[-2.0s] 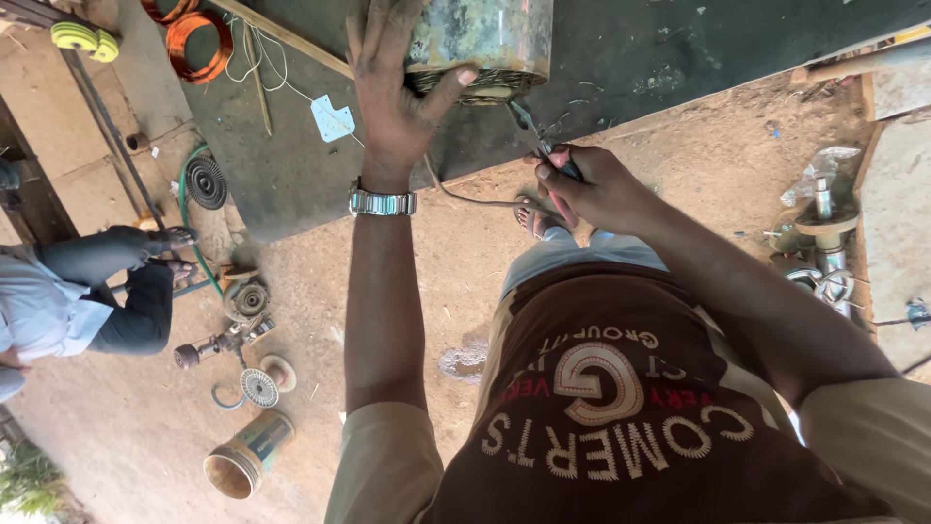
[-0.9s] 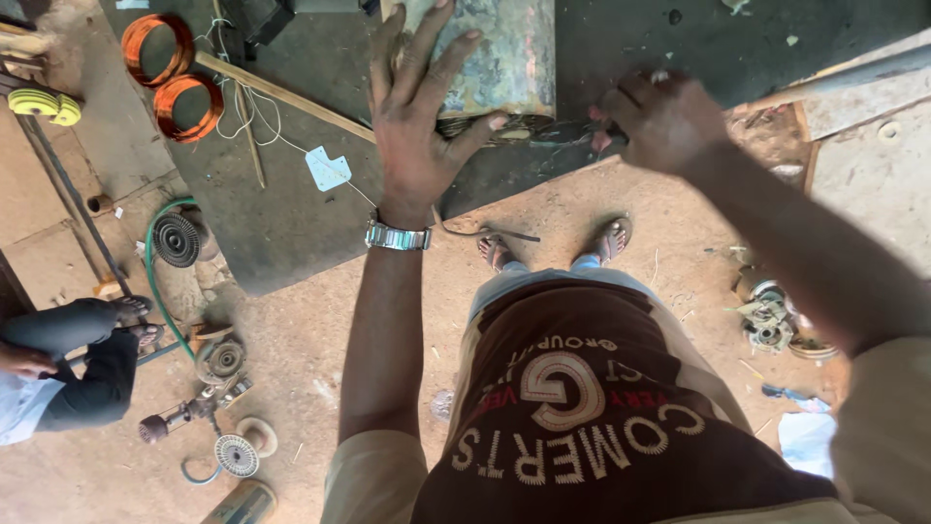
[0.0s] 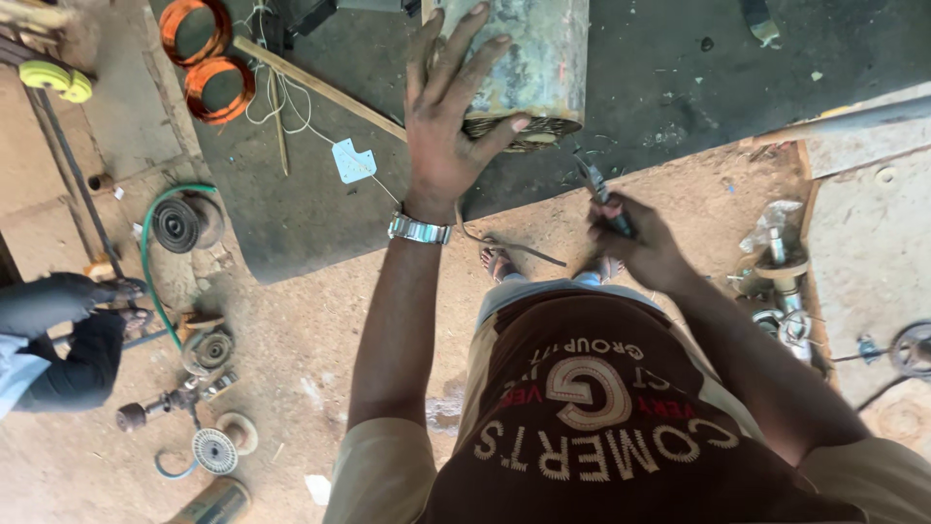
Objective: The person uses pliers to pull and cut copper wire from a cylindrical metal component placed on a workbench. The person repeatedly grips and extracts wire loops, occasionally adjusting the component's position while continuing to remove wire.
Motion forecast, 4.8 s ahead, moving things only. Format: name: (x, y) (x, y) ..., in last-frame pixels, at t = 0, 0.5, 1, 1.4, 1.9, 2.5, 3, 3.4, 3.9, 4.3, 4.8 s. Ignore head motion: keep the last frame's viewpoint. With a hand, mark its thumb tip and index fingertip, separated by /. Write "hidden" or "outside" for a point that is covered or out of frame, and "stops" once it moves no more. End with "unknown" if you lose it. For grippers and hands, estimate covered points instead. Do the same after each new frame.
red-handled pliers: (602, 198) (610, 201) (571, 205) (577, 202) (578, 199) (556, 207) (594, 170) (597, 168) (597, 167) (599, 173) (598, 174)
cylindrical metal motor stator: (512, 64) (529, 71) (531, 70) (530, 78) (532, 73) stops
left hand: (531, 120)/(503, 46) (559, 121)/(536, 50) (559, 120)/(539, 50) (561, 116)/(536, 47) (565, 110)/(538, 36) (549, 104)/(513, 34) (555, 103)/(521, 31) (552, 100)/(516, 31) (552, 97)/(515, 28) (556, 105)/(522, 31) (556, 106)/(524, 32)
right hand: (598, 238)/(597, 221) (600, 236)/(606, 227) (576, 242)/(556, 214) (578, 226)/(551, 204) (575, 216)/(551, 212) (551, 222)/(537, 212) (581, 185)/(579, 187) (585, 186)/(587, 193) (584, 184)/(586, 191) (593, 192)/(577, 190) (595, 202)/(592, 197)

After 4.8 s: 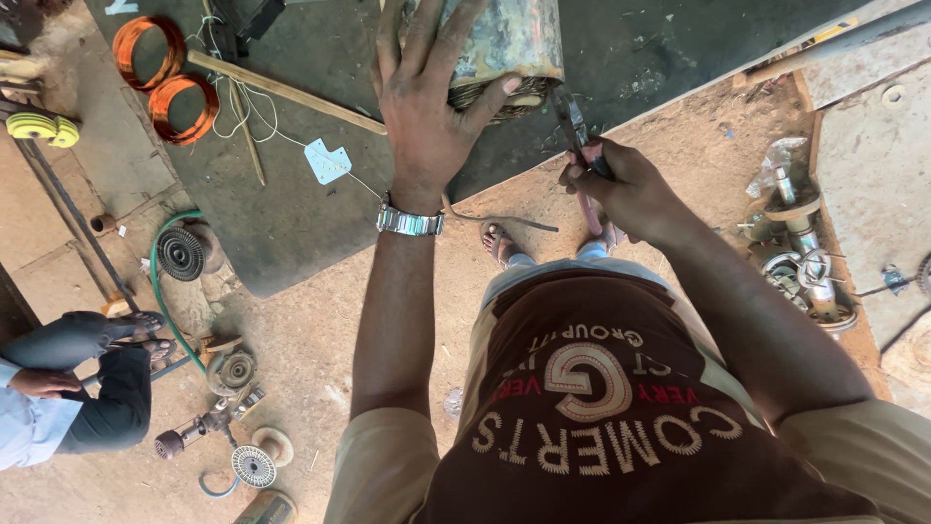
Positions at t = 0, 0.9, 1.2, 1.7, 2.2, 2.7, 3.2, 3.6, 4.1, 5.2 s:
red-handled pliers: (583, 148) (654, 162) (606, 192) (608, 131) (584, 46) (680, 31) (632, 97) (612, 186) (561, 221) (528, 220)
cylindrical metal motor stator: (484, 44) (491, 61) (490, 67) (458, 45) outside outside (397, 55) (388, 103) (416, 118) (455, 137)
left hand: (522, 80)/(475, 4) (491, 80)/(460, 7) (447, 114)/(426, 53) (429, 116)/(385, 43) (520, 69)/(553, 0) (643, 57)/(660, 17) (429, 161)/(392, 84) (440, 188)/(413, 109) (419, 145)/(454, 103) (463, 171)/(436, 107)
right hand: (582, 178)/(580, 173) (653, 174)/(637, 155) (598, 227)/(590, 189) (575, 156)/(593, 137) (568, 74)/(580, 40) (654, 39)/(674, 31) (603, 143)/(614, 109) (589, 233)/(577, 189) (557, 263)/(544, 230) (548, 258)/(518, 240)

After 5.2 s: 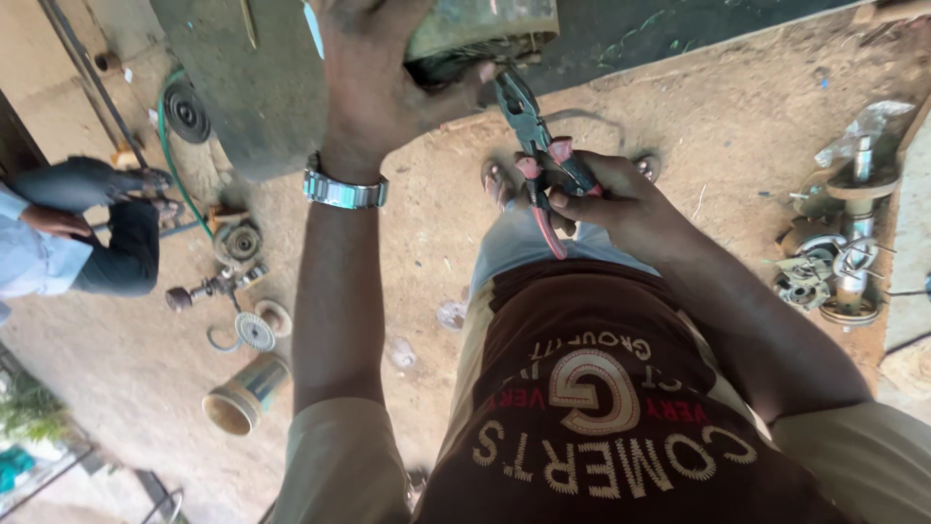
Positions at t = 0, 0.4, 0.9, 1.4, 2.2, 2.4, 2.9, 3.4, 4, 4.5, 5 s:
red-handled pliers: (543, 151) (530, 154) (543, 147) (619, 16) (663, 26) (617, 119) (546, 146) (554, 131) (566, 118) (548, 95) (563, 140)
cylindrical metal motor stator: (473, 26) (447, 18) (438, 31) outside outside outside outside (458, 7) outside outside (455, 18)
left hand: (476, 76)/outside (474, 71)/outside (483, 67)/outside (502, 33)/outside (500, 52)/outside (500, 75)/outside (492, 80)/outside (489, 73)/outside (516, 83)/outside outside (477, 8)/outside
right hand: (554, 201)/(526, 173) (530, 203)/(512, 179) (534, 184)/(540, 167) (685, 19)/outside (635, 58)/(639, 27) (610, 147)/(589, 124) (555, 184)/(525, 164) (565, 164)/(546, 152) (561, 161)/(577, 158) (537, 131)/(561, 153) (562, 190)/(569, 187)

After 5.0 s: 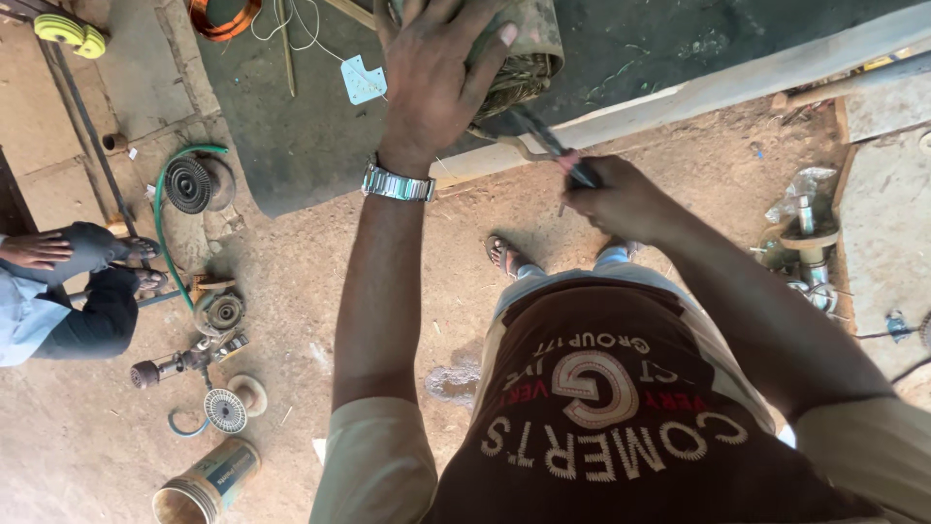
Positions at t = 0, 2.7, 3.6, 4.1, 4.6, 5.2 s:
red-handled pliers: (563, 157) (579, 153) (596, 132) (619, 120) (627, 129) (625, 155)
cylindrical metal motor stator: (487, 41) hidden (495, 29) (520, 30) (525, 31) (505, 30)
right hand: (565, 200)/(571, 198) (574, 195)/(572, 194) (589, 165)/(594, 141) (616, 162)/(630, 105) (619, 166)/(619, 154) (618, 186)/(611, 172)

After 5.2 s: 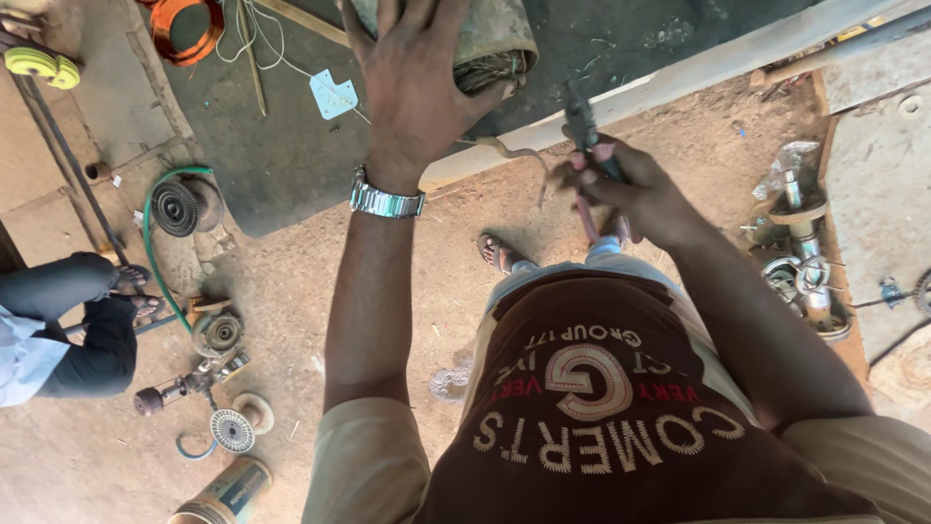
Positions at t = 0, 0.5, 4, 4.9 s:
red-handled pliers: (588, 148) (579, 122) (609, 121) (579, 155)
left hand: (501, 87)/outside (506, 69)/(494, 5) (469, 75)/outside (488, 85)/(481, 40)
right hand: (584, 179)/(575, 166) (571, 150)/(579, 129) (611, 163)/(630, 162) (579, 182)/(562, 159)

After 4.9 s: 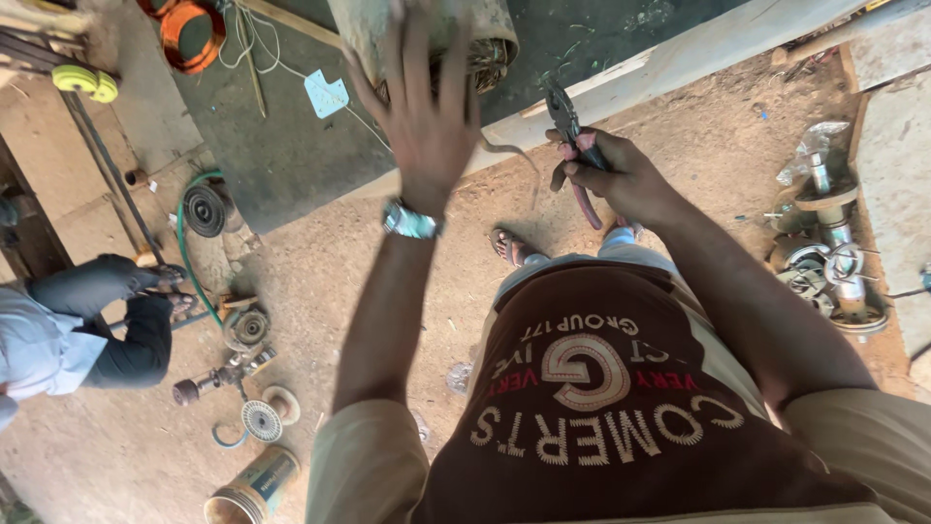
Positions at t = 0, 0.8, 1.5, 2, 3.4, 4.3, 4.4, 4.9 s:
red-handled pliers: (573, 143) (579, 115) (574, 95) (594, 77) (553, 60) (550, 60) (552, 61) (576, 76)
cylindrical metal motor stator: (433, 32) (421, 21) (423, 11) (425, 5) outside outside outside outside
left hand: (474, 75)/(459, 29) (471, 57)/(459, 46) (481, 70)/(480, 59) (491, 71)/(487, 56) (477, 62)/(478, 51) (510, 53)/(507, 55) (509, 54)/(503, 51) (514, 61)/(505, 51)
right hand: (573, 171)/(556, 148) (572, 141)/(569, 127) (576, 123)/(577, 83) (589, 105)/(591, 82) (547, 88)/(552, 71) (543, 90)/(551, 71) (544, 89)/(554, 72) (566, 100)/(575, 89)

